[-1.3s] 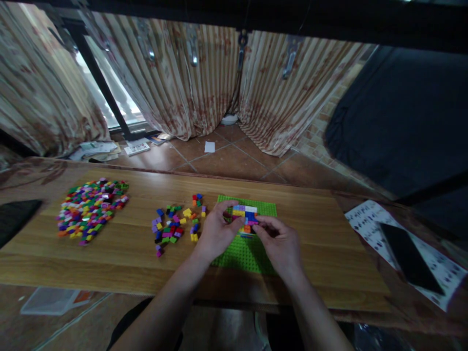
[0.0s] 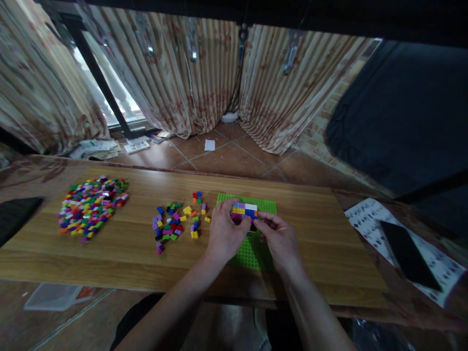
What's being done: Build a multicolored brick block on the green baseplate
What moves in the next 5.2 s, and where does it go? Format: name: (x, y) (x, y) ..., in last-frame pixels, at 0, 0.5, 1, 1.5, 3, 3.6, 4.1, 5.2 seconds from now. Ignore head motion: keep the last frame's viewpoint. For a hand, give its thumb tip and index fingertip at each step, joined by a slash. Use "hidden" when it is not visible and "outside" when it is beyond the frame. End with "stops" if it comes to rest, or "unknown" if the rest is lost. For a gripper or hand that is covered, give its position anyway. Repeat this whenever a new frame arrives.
left hand: (245, 216)/(239, 201) (232, 206)/(233, 200) (230, 215)/(238, 206) (229, 220)/(239, 211) (156, 218)/(164, 213) (157, 219)/(164, 217) (159, 221)/(165, 220) (190, 212)/(196, 212)
right hand: (253, 218)/(257, 214) (263, 213)/(261, 215) (257, 216)/(255, 213) (258, 215)/(257, 214) (190, 236)/(194, 212) (180, 234)/(185, 212) (179, 230)/(181, 214) (198, 226)/(194, 217)

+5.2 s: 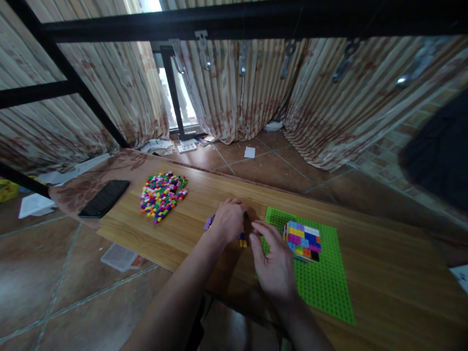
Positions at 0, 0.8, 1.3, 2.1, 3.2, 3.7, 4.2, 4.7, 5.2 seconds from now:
blue brick: hidden (251, 220) (252, 226) (253, 236) (254, 242) (249, 242) (249, 244) (249, 243) (246, 240)
left hand: (241, 217)/(246, 219) (255, 228)/(258, 215) (253, 231)/(258, 217) (209, 215)/(215, 210) (215, 220)/(217, 212) (213, 219)/(217, 211) (214, 220)/(218, 211) stops
right hand: (255, 235)/(251, 224) (256, 235)/(254, 220) (252, 238)/(248, 235) (255, 242)/(248, 232) (255, 244)/(250, 237) (251, 246)/(248, 237) (250, 248)/(247, 238) (250, 248)/(246, 238) (248, 245)/(242, 236)

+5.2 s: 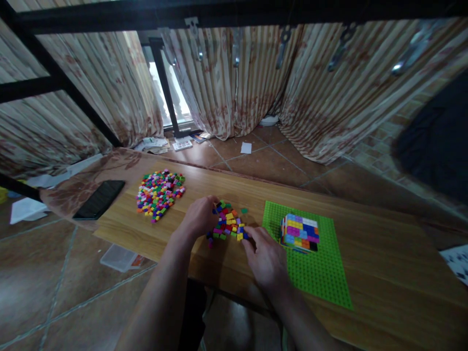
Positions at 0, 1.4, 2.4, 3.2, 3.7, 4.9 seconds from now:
blue brick: (246, 235) (247, 231) (253, 235) (254, 237) (260, 238) (277, 226)
left hand: (216, 216)/(219, 204) (250, 240)/(259, 220) (212, 214)/(214, 213) (224, 214)/(223, 212) (228, 215)/(225, 214) (269, 222)/(267, 217)
right hand: (247, 240)/(242, 231) (246, 237)/(246, 228) (251, 238)/(249, 231) (247, 239)/(246, 231) (252, 241)/(252, 231) (280, 234)/(276, 223)

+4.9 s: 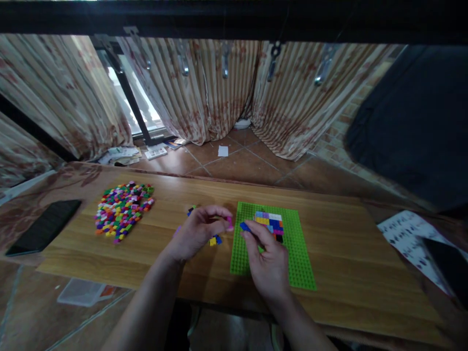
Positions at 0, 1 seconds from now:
small magenta brick: (230, 221) (247, 229)
left hand: (233, 226)/(233, 221) (252, 233)/(251, 220)

